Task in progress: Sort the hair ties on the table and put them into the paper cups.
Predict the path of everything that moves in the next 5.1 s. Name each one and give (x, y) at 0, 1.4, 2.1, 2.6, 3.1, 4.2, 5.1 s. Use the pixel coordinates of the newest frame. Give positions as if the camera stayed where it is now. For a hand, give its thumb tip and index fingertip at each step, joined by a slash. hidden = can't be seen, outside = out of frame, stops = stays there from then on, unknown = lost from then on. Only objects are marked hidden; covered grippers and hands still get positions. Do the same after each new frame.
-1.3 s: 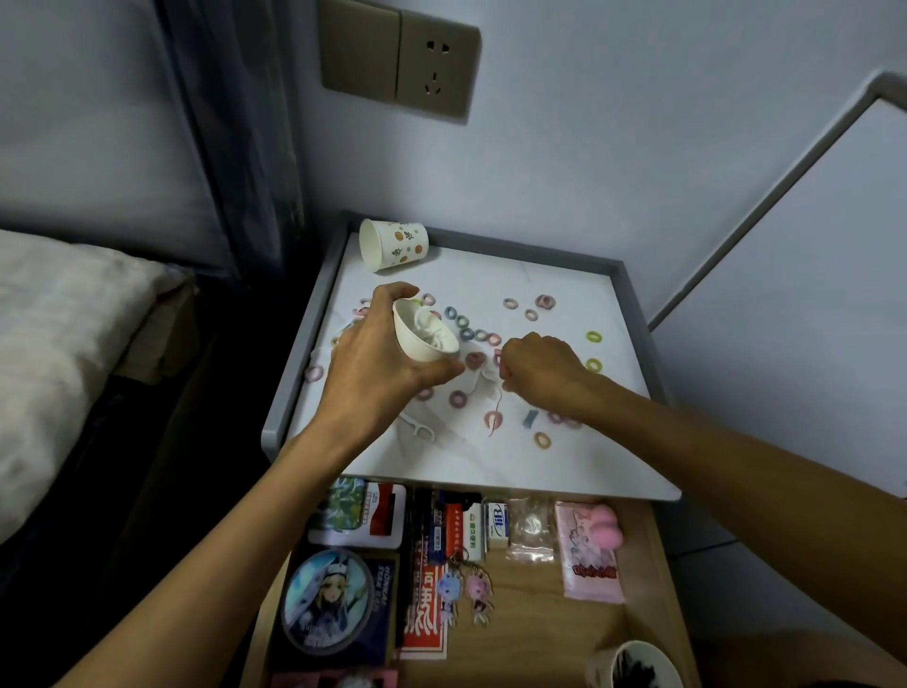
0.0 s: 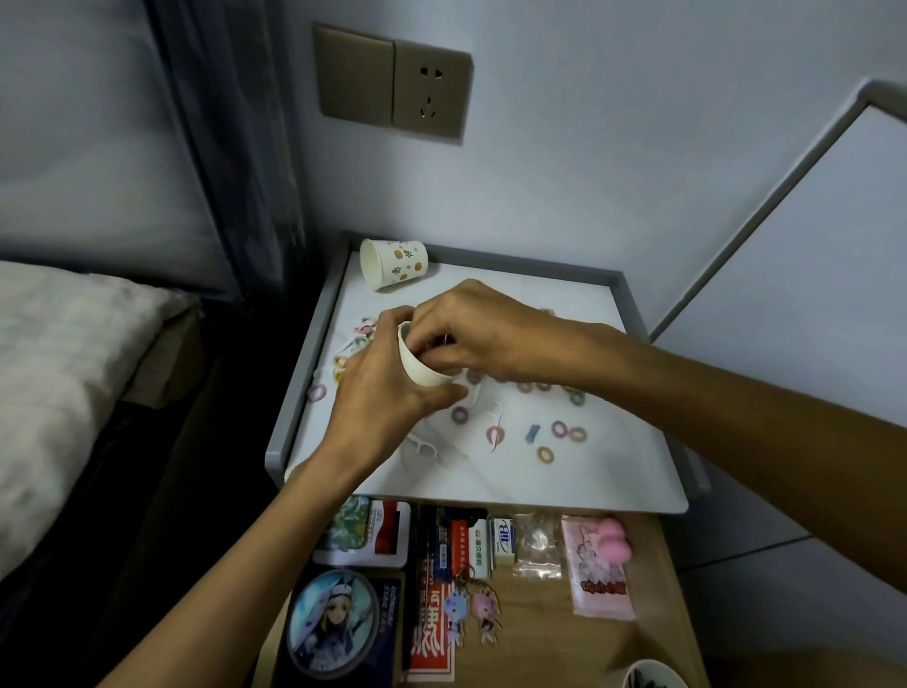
paper cup of floss picks: (419, 360) (389, 337) (386, 335) (392, 338) (395, 339) (402, 343) (402, 344)
white floss pick: (496, 428) (496, 428) (496, 428) (496, 428) (496, 428) (514, 405) (524, 391)
white floss pick: (482, 388) (482, 388) (502, 368) hidden hidden hidden hidden
left hand: (466, 392)/(422, 314) (433, 364)/(382, 289) (431, 360)/(377, 286) (438, 364)/(384, 290) (439, 365)/(386, 290) (447, 368)/(396, 293) (449, 371)/(395, 297)
right hand: (422, 361)/(408, 365) (491, 352)/(488, 337) (495, 348)/(497, 349) (489, 367)/(496, 364) (491, 387)/(492, 364) (513, 394)/(512, 386) (522, 405)/(528, 393)

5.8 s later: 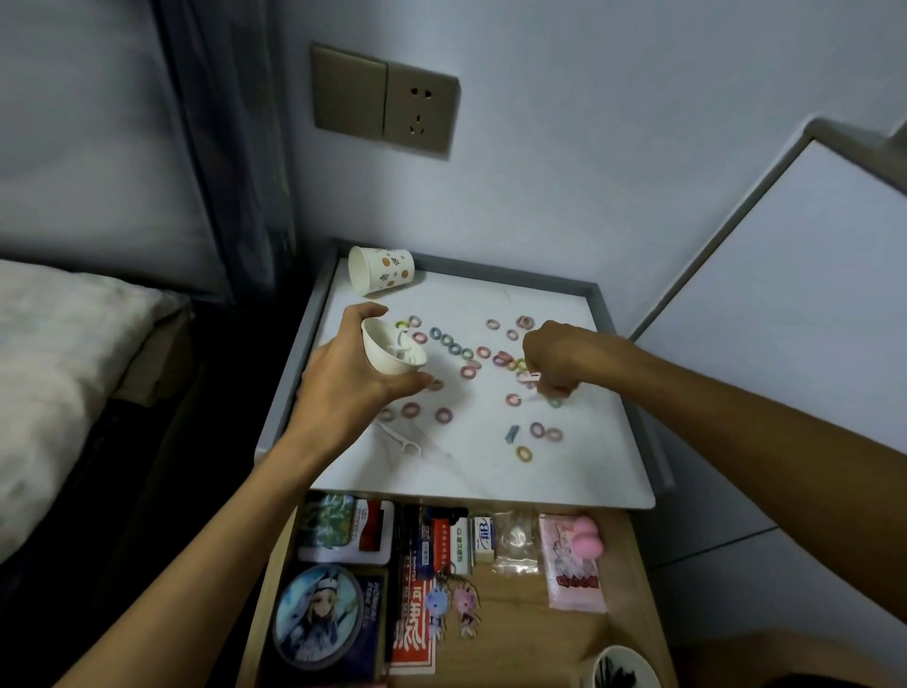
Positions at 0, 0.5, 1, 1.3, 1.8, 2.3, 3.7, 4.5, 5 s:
paper cup of floss picks: (393, 350) (387, 359) (329, 321) (285, 304) (298, 310) (303, 310) (304, 306) (290, 313) (318, 329)
white floss pick: (402, 440) (402, 440) (402, 440) (402, 440) (402, 440) (402, 440) (402, 440) (377, 368) (357, 310)
white floss pick: (530, 376) (407, 342) hidden hidden hidden hidden hidden hidden hidden
left hand: (435, 377)/(388, 306) (433, 388)/(390, 316) (377, 347)/(323, 280) (339, 323)/(274, 265) (348, 326)/(286, 269) (356, 327)/(293, 271) (356, 325)/(293, 270) (343, 326)/(280, 273) (360, 357)/(309, 286)
right hand: (555, 384)/(555, 375) (396, 358)/(384, 355) (405, 314)/(403, 314) (405, 360)/(427, 354) (398, 381)/(409, 376) (420, 375)/(409, 358) (438, 352)/(431, 347) (392, 430)/(400, 423) (375, 300)/(373, 300)

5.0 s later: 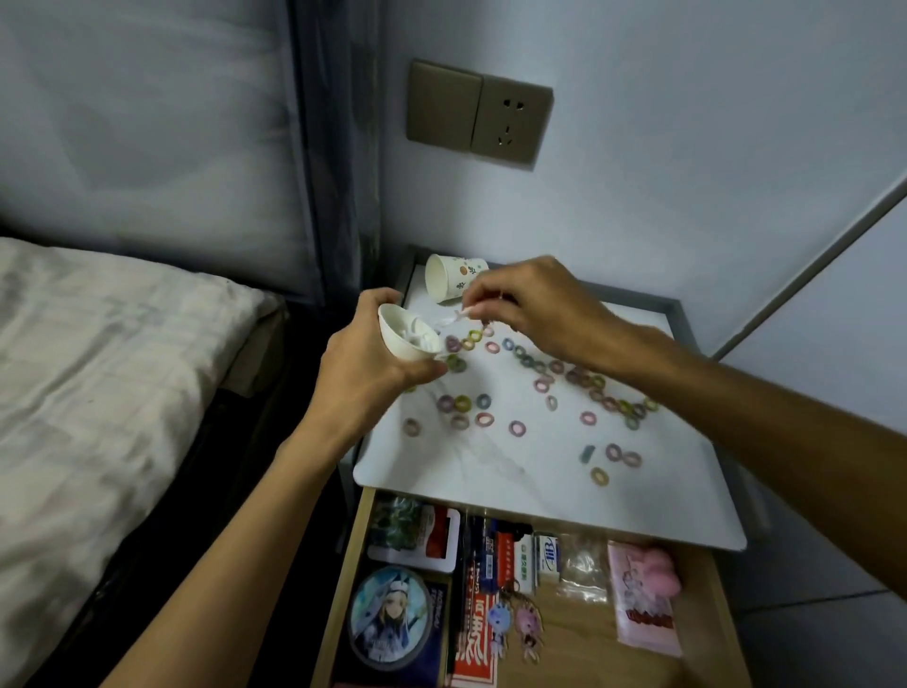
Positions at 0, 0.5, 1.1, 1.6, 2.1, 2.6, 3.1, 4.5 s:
paper cup of floss picks: (410, 336) (416, 334) (382, 317) (321, 295) (329, 297) (333, 298) stops
white floss pick: hidden hidden hidden (417, 345) (459, 303) (470, 287) hidden hidden
white floss pick: hidden hidden hidden hidden (424, 355) (424, 355) (423, 355) (448, 345)
left hand: (449, 366)/(403, 294) (461, 361)/(419, 293) (429, 340)/(380, 278) (375, 306)/(312, 251) (383, 309)/(318, 255) (386, 310)/(321, 257) (390, 310)/(325, 257) (393, 306)/(329, 257)
right hand: (466, 310)/(463, 309) (421, 331)/(402, 315) (387, 302)/(363, 295) (420, 350)/(417, 341) (456, 318)/(475, 333) (461, 297)/(459, 308) (435, 357)/(434, 348) (443, 359)/(452, 363)

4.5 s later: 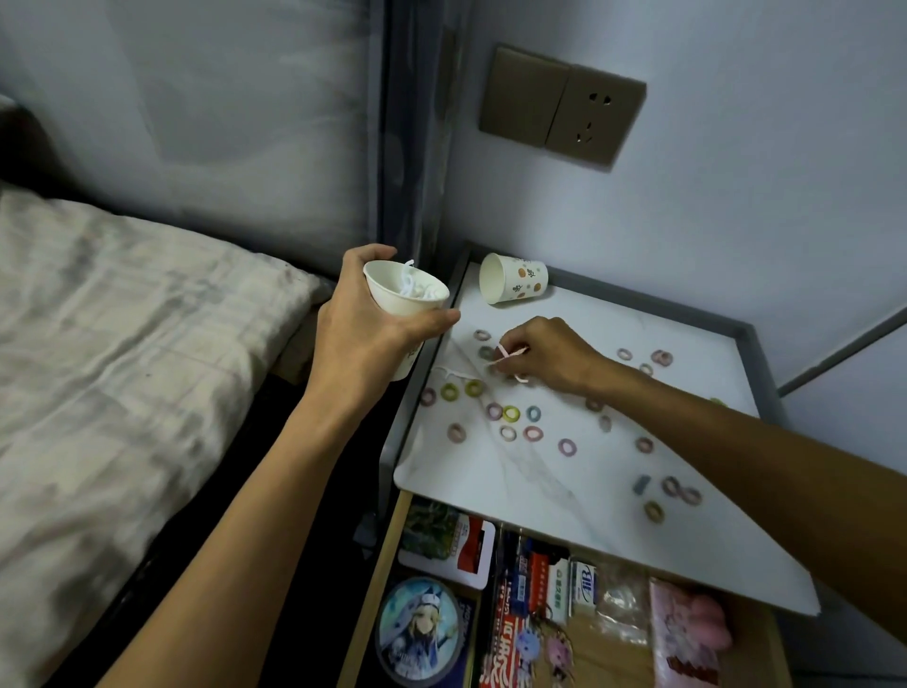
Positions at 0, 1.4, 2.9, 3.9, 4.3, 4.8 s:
paper cup of floss picks: (404, 295) (497, 350) (586, 414) (715, 650) outside outside
white floss pick: (507, 355) (546, 302) hidden hidden hidden hidden
left hand: (462, 311)/(396, 252) (539, 388)/(495, 303) (629, 459)/(590, 354) outside/(732, 593) outside outside
right hand: (495, 368)/(505, 372) (549, 309)/(535, 309) (587, 413)/(565, 415) (735, 635)/(705, 623) outside outside/(696, 678)

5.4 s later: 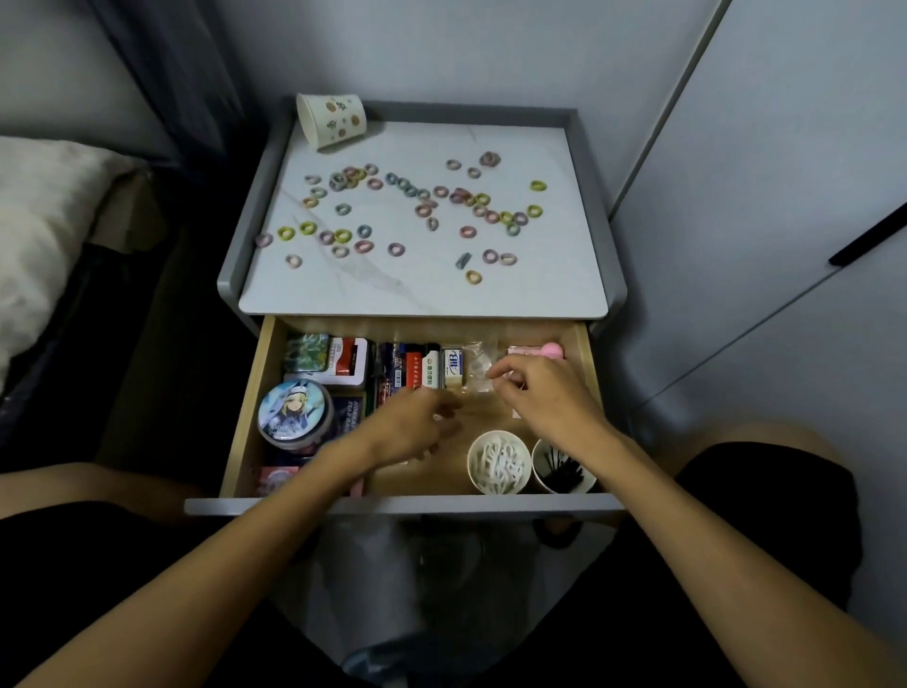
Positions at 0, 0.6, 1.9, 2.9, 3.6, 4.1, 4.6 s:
paper cup with orange print: (330, 121) (330, 121) (396, 231) (414, 262) (414, 262) (417, 264) (424, 268)
left hand: (461, 418)/(466, 396) (281, 194)/(290, 198) (393, 239)/(353, 150) (419, 271)/(394, 183) (422, 269)/(389, 180) (423, 269)/(393, 181) (435, 274)/(408, 184)
right hand: (492, 377)/(483, 374) (313, 162)/(309, 130) (496, 165)/(513, 153) (391, 241)/(377, 211) (505, 221)/(518, 204) (501, 228)/(500, 227) (415, 224)/(400, 215)

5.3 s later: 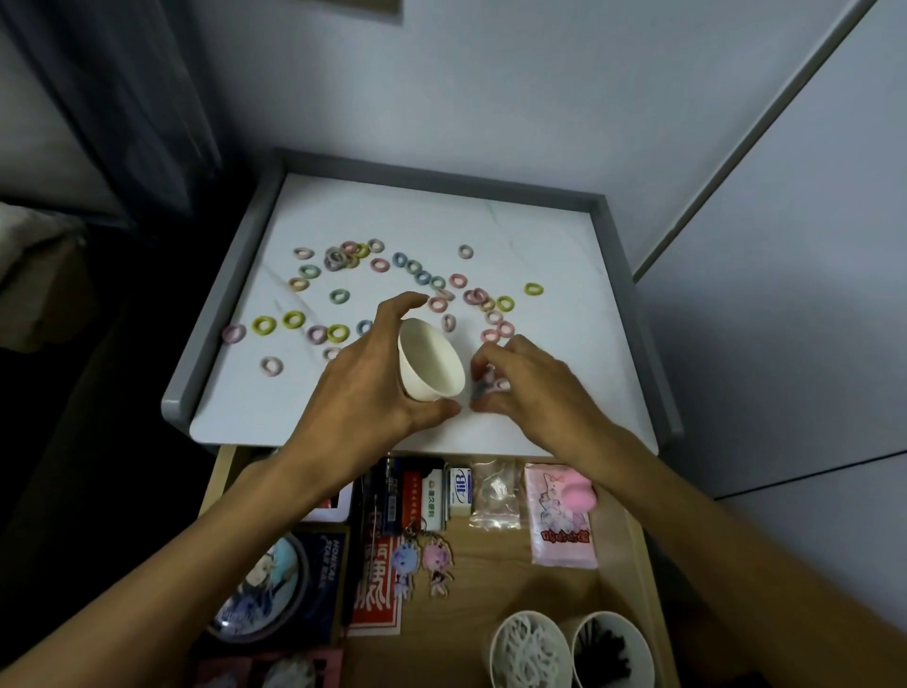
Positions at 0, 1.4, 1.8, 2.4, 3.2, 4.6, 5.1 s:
paper cup with orange print: (427, 360) (427, 356) (427, 359) (426, 364) (394, 322) (295, 279) (303, 289)
yellow hair tie: (533, 288) hidden (483, 331) hidden hidden hidden hidden
pale pink hair tie: (465, 251) (465, 251) (465, 251) (465, 251) (455, 284) hidden hidden
left hand: (457, 409)/(427, 297) (459, 403)/(422, 293) (459, 406)/(425, 296) (467, 406)/(427, 288) (433, 363)/(384, 255) (348, 316)/(267, 213) (355, 332)/(280, 225)
right hand: (469, 404)/(472, 377) (499, 325)/(506, 295) (480, 346)/(483, 334) (432, 366)/(412, 363) (446, 292)/(449, 282) (379, 346)/(415, 320) (441, 359)/(442, 354)

